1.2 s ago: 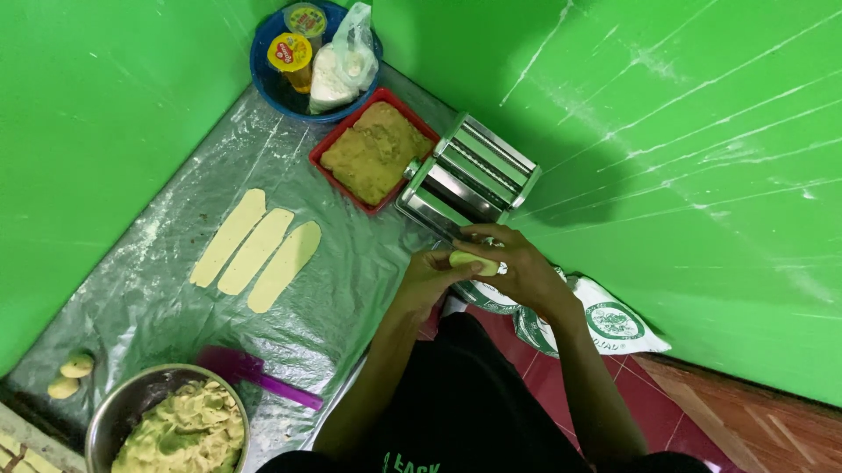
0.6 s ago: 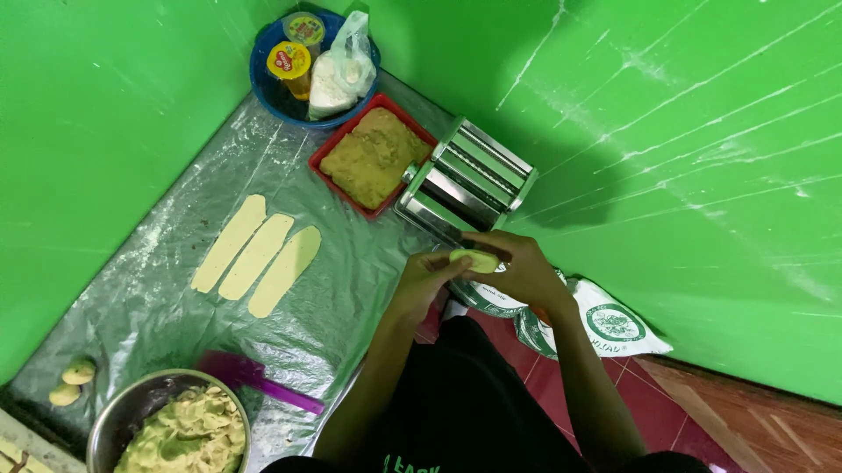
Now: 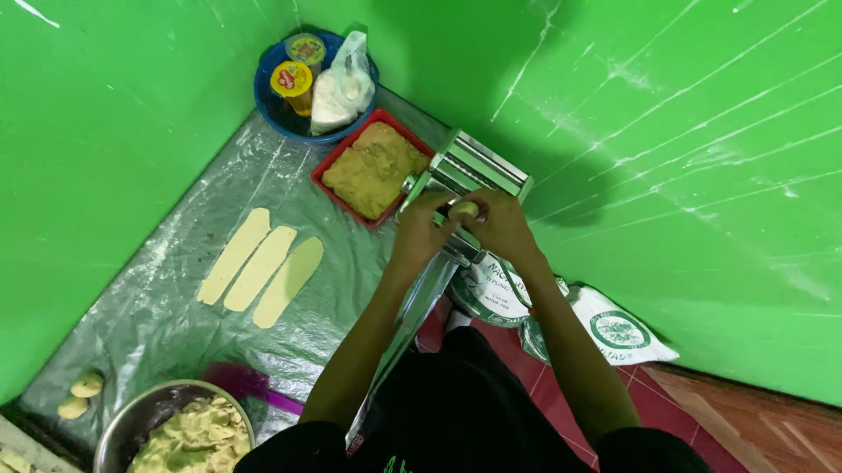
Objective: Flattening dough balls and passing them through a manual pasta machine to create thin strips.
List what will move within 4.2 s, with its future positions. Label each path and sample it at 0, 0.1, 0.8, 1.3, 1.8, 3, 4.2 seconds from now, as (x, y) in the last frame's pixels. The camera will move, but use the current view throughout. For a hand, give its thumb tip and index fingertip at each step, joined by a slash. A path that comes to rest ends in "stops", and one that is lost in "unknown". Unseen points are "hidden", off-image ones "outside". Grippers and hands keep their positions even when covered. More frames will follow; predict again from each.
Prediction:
pasta machine crank with orange grip: (516, 286) (516, 286) (522, 295) (545, 257) (535, 247) (510, 308) (520, 262)
left hand: (459, 223)/(458, 195) (461, 229)/(462, 198) (461, 212)/(453, 200) (460, 212)/(452, 206) (434, 235)/(439, 241) (433, 221)/(428, 229) (432, 231)/(439, 232)
right hand: (461, 220)/(464, 205) (459, 217)/(462, 203) (536, 302)/(534, 313) (559, 268)/(568, 263) (551, 254)/(561, 256) (510, 338)/(527, 346) (532, 258)/(534, 270)

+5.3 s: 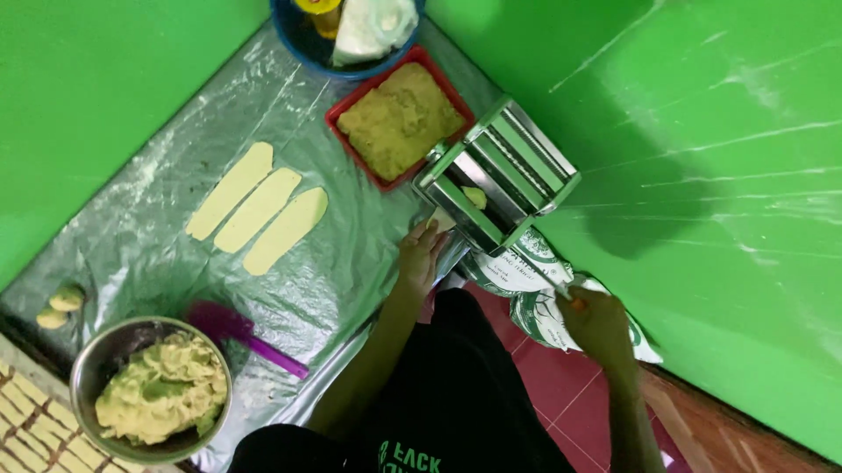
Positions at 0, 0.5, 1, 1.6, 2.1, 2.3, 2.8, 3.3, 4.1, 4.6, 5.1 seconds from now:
pale yellow dough piece: (445, 218) (439, 221) (439, 216) (440, 224) (442, 234) (441, 232) (376, 245) (343, 256) (339, 266) (350, 282) (336, 263)
pasta machine crank with orange grip: (550, 280) (551, 241) (510, 251) (538, 297) (569, 235) (537, 239) (525, 249) (533, 236) (521, 264) stops
left hand: (434, 224)/(436, 218) (431, 227)/(428, 222) (431, 229)/(426, 221) (434, 241)/(430, 235) (434, 252)/(428, 248) (426, 255)/(421, 250) (336, 269)/(336, 266) (302, 295)/(298, 292) (305, 301)/(305, 295) (299, 307)/(296, 301) (297, 301)/(295, 302)
right hand: (554, 300)/(564, 305) (569, 243)/(574, 254) (513, 269)/(519, 283) (551, 316)/(564, 330) (584, 242)/(596, 255) (549, 248)/(557, 260) (515, 276)/(525, 284) (518, 267)/(531, 265) (373, 260)/(362, 229) (367, 273)/(367, 263) (361, 236)/(353, 229)

